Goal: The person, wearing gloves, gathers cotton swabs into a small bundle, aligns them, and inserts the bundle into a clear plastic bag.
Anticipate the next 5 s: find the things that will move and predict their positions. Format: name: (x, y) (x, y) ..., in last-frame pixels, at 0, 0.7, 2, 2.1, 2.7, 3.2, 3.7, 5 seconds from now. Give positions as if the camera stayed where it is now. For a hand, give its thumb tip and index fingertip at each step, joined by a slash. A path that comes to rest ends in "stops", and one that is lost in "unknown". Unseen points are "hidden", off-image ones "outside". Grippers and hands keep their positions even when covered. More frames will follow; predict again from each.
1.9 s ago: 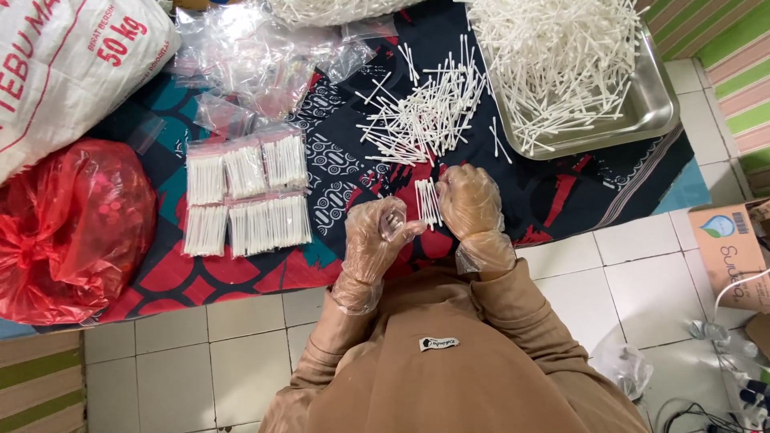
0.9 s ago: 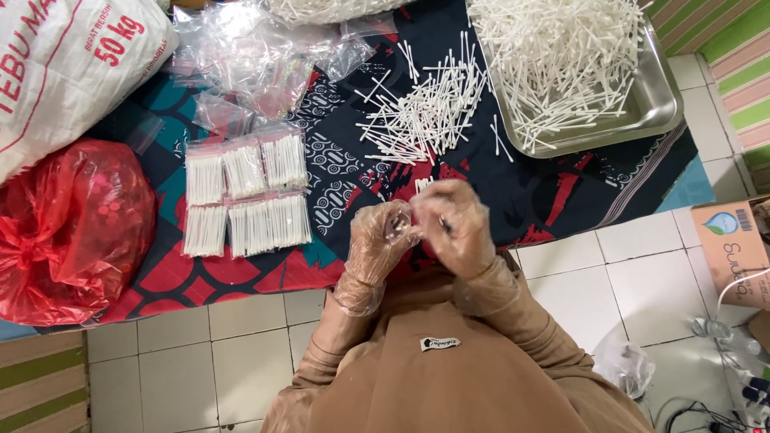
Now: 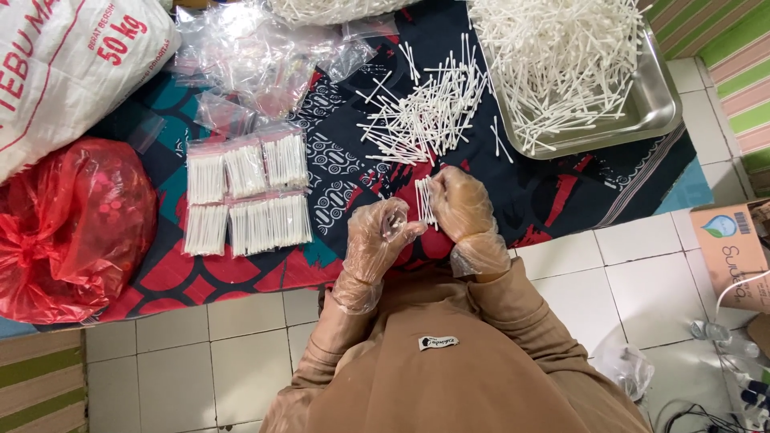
white cotton swab: hidden hidden (437, 204) (421, 216) hidden hidden hidden hidden
left hand: (426, 229)/(406, 219) (436, 234)/(422, 214) (431, 235)/(408, 233) (435, 235)/(410, 230) (417, 235)/(397, 226) (425, 232)/(396, 222) (423, 227)/(403, 198) (423, 221)/(409, 213)
right hand: (432, 186)/(434, 186) (426, 211)/(425, 205) (458, 179)/(462, 172) (436, 202)/(444, 192) (445, 189)/(449, 187) (442, 192)/(450, 193) (455, 188)/(453, 172) (438, 202)/(443, 192)

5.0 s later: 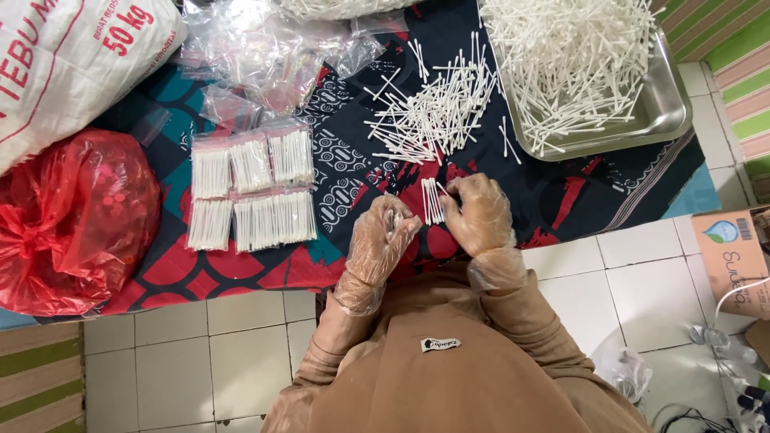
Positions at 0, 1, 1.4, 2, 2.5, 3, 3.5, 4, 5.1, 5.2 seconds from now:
left hand: (429, 220)/(416, 212) (422, 227)/(414, 216) (425, 227)/(401, 226) (434, 232)/(406, 228) (431, 236)/(421, 227) (416, 216)/(392, 220) (419, 217)/(401, 218) (426, 221)/(403, 221) (418, 223)/(401, 225) (423, 232)/(406, 215)
right hand: (445, 202)/(450, 192) (411, 219)/(407, 211) (428, 200)/(442, 188) (451, 187)/(455, 166) (414, 217)/(418, 215) (435, 195)/(445, 184) (439, 192)/(444, 187) (459, 180)/(455, 167) (436, 200)/(444, 190) (437, 197)/(443, 195)

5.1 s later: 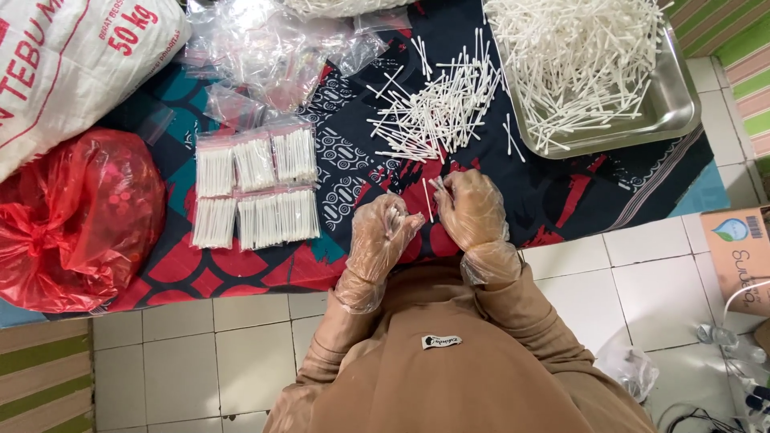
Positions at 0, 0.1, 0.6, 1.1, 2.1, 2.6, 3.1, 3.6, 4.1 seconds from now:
small clear zip bag: (393, 220) (395, 218) (402, 219) (411, 223) (401, 217) (414, 221) (399, 219) (404, 218) (407, 229)
white cotton swab: (434, 185) (434, 185) (434, 185) (434, 185) (434, 185) (434, 185) (435, 188) (451, 177) hidden
left hand: (421, 219)/(404, 221) (427, 228)/(410, 211) (431, 221)/(411, 225) (426, 230)/(426, 230) (431, 215)/(409, 224) (436, 222)/(424, 220) (425, 218)/(409, 222) (431, 219)/(413, 224) (423, 217)/(412, 231)
right hand: (439, 196)/(447, 186) (440, 193)/(446, 191) (465, 179)/(465, 165) (424, 213)/(421, 206) (457, 189)/(457, 170) (438, 211)/(433, 207) (434, 192)/(444, 183) (450, 180)/(451, 161) (405, 221)/(407, 215)

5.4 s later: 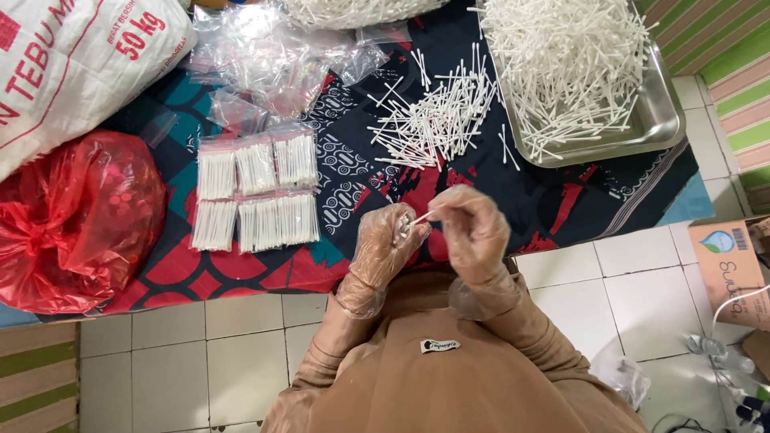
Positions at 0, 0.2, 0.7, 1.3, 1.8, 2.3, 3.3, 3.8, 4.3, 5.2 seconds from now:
small clear zip bag: (403, 229) (403, 234) (392, 225) (417, 201) (420, 205) (420, 203) (416, 209) (417, 208) (419, 208) (418, 217)
left hand: (429, 228)/(414, 233) (421, 228)/(407, 240) (415, 226)/(411, 212) (426, 221)/(419, 226) (434, 217)/(424, 228) (418, 216)/(417, 212) (422, 224)/(420, 227) (429, 225)/(421, 228) (419, 224)/(412, 227) (432, 226)/(425, 232)
right hand: (443, 208)/(443, 206) (411, 219)/(407, 217) (428, 203)/(418, 186) (423, 224)/(426, 204) (419, 216)/(421, 209) (424, 219)/(429, 218) (426, 213)/(429, 211) (423, 217)/(429, 215) (429, 216)/(433, 214) (425, 219)/(431, 193)

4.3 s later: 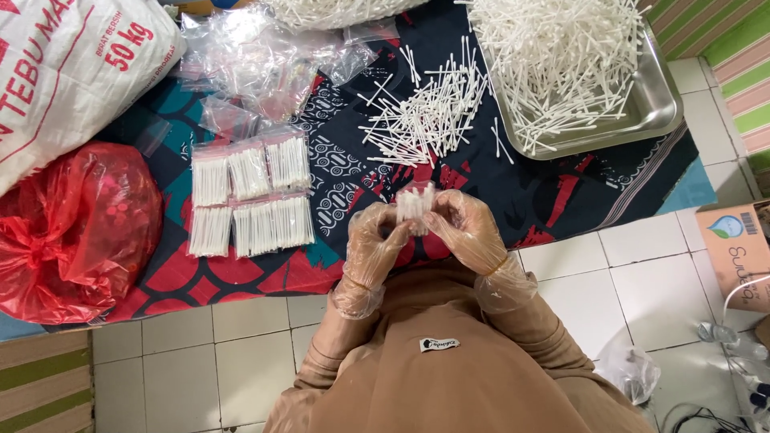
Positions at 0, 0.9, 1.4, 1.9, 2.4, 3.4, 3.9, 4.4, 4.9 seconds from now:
small clear zip bag: (414, 206) (412, 216) (411, 221) (411, 223) (411, 218) (411, 223) (407, 221) (409, 228) (411, 228)
left hand: (414, 222)/(408, 225) (427, 224)/(420, 230) (419, 222)/(420, 222) (423, 228)/(425, 228) (429, 224)/(425, 224) (422, 225)/(422, 226) (415, 222)/(420, 232) (412, 222)/(420, 233) (420, 224)/(423, 220)
right hand: (424, 214)/(429, 212) (419, 217)/(423, 190) (423, 215)/(417, 205) (422, 220)/(413, 212) (433, 216)/(425, 202) (430, 224)/(430, 219) (424, 220)/(419, 213) (425, 218)/(419, 207) (425, 216)/(423, 208)

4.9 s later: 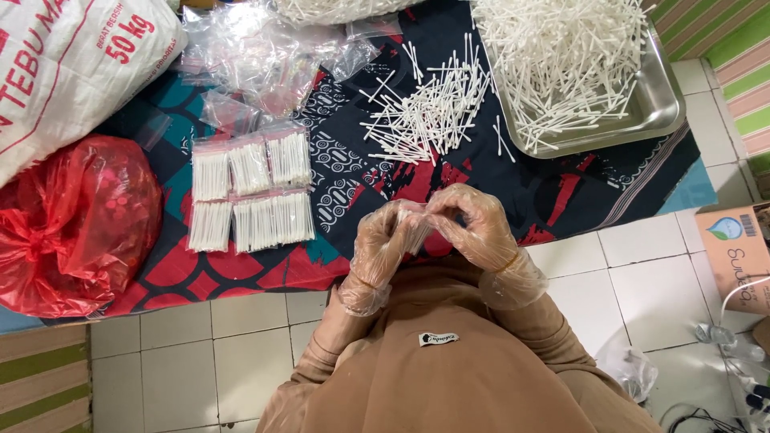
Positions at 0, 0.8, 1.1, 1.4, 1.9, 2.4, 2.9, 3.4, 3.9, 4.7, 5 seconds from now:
small clear zip bag: (414, 225) (425, 220) (426, 222) (426, 224) (439, 210) (439, 195) (425, 218) (433, 190) (426, 203) (421, 197) (422, 196)
left hand: (422, 221)/(425, 217) (416, 216)/(423, 216) (420, 215)/(427, 216) (417, 214)/(422, 206) (440, 202)/(453, 214) (444, 189)/(450, 198) (413, 178)/(436, 217) (429, 201)/(442, 199) (434, 207)/(431, 210) (417, 205)/(416, 212) (412, 214)/(409, 204)
right hand: (428, 214)/(426, 205) (441, 203)/(438, 213) (432, 210)/(430, 211) (430, 212)/(429, 216) (438, 213)/(433, 195) (444, 197)/(434, 193) (480, 192)/(422, 188) (447, 178)/(457, 186) (433, 194)/(438, 187) (421, 202)/(428, 203) (422, 200)/(423, 200)

